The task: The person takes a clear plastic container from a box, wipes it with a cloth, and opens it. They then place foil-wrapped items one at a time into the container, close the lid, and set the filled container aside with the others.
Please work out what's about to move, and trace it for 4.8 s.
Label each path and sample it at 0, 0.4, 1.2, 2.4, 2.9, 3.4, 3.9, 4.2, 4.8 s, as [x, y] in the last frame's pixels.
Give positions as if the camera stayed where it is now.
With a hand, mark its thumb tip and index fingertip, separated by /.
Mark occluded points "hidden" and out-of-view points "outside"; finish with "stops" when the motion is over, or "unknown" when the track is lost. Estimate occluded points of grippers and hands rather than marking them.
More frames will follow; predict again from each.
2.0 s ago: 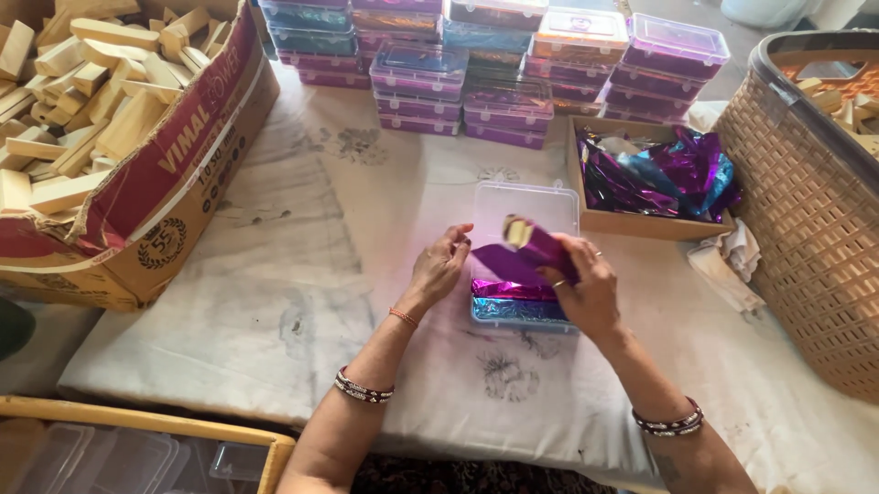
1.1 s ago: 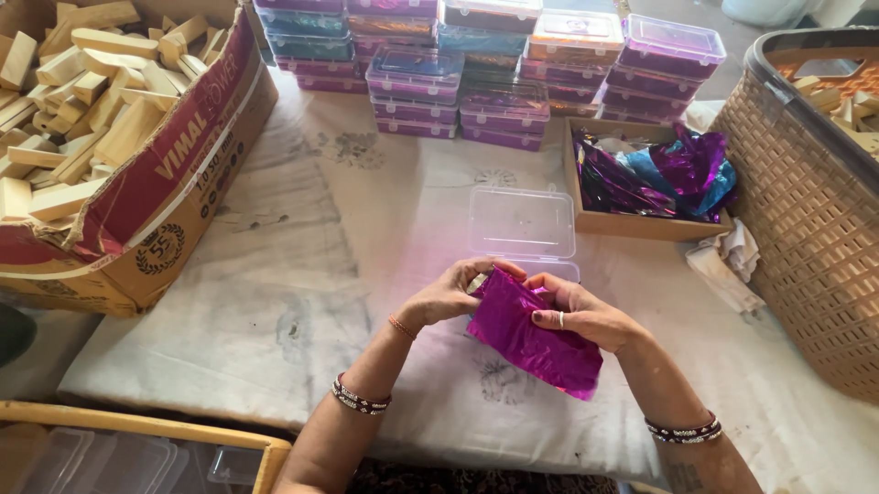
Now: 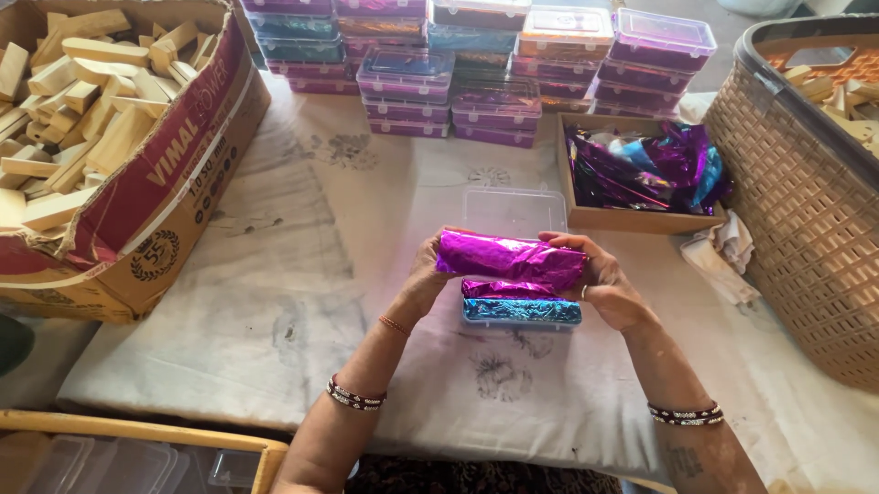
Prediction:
left hand: [476, 259]/[474, 236] [480, 256]/[480, 237] [476, 258]/[481, 247] [481, 267]/[486, 250] [473, 252]/[476, 242] [483, 263]/[482, 241] [482, 260]/[477, 253] [479, 261]/[477, 256] [476, 261]/[464, 236]
right hand: [578, 295]/[552, 245] [559, 280]/[555, 249] [566, 261]/[560, 245] [568, 261]/[567, 242] [556, 274]/[556, 248] [562, 260]/[562, 233] [561, 256]/[559, 251] [554, 261]/[556, 257] [547, 264]/[568, 249]

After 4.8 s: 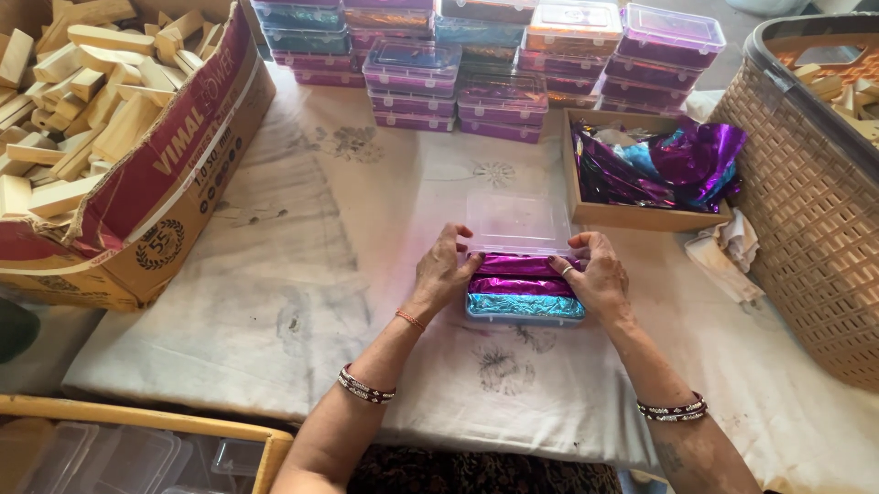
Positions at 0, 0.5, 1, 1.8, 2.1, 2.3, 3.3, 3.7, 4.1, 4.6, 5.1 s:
magenta foil-wrapped wooden block: [522, 266] [525, 266] [525, 266] [525, 266] [525, 266] [525, 266] [525, 266] [525, 266] [525, 266] [517, 265] [501, 256]
clear plastic container with hinged lid: [525, 287] [526, 286] [529, 284] [522, 285] [523, 285] [523, 286] [522, 286] [524, 274] [524, 275] [521, 277] [507, 270]
left hand: [479, 257]/[467, 232] [461, 233]/[453, 212] [484, 271]/[491, 253] [491, 264]/[491, 240] [498, 261]/[496, 250] [511, 283]/[507, 273] [483, 247]/[488, 240] [482, 249]/[467, 225] [488, 260]/[471, 239] [487, 263]/[488, 235] [458, 234]/[457, 219]
right hand: [552, 261]/[573, 245] [572, 242]/[586, 218] [589, 237]/[561, 235] [553, 255]/[567, 229] [492, 319]/[502, 281] [477, 341]/[485, 299] [478, 335]/[480, 288] [498, 310]/[502, 265] [572, 243]/[567, 232] [576, 242]/[573, 232] [565, 247]/[564, 229]

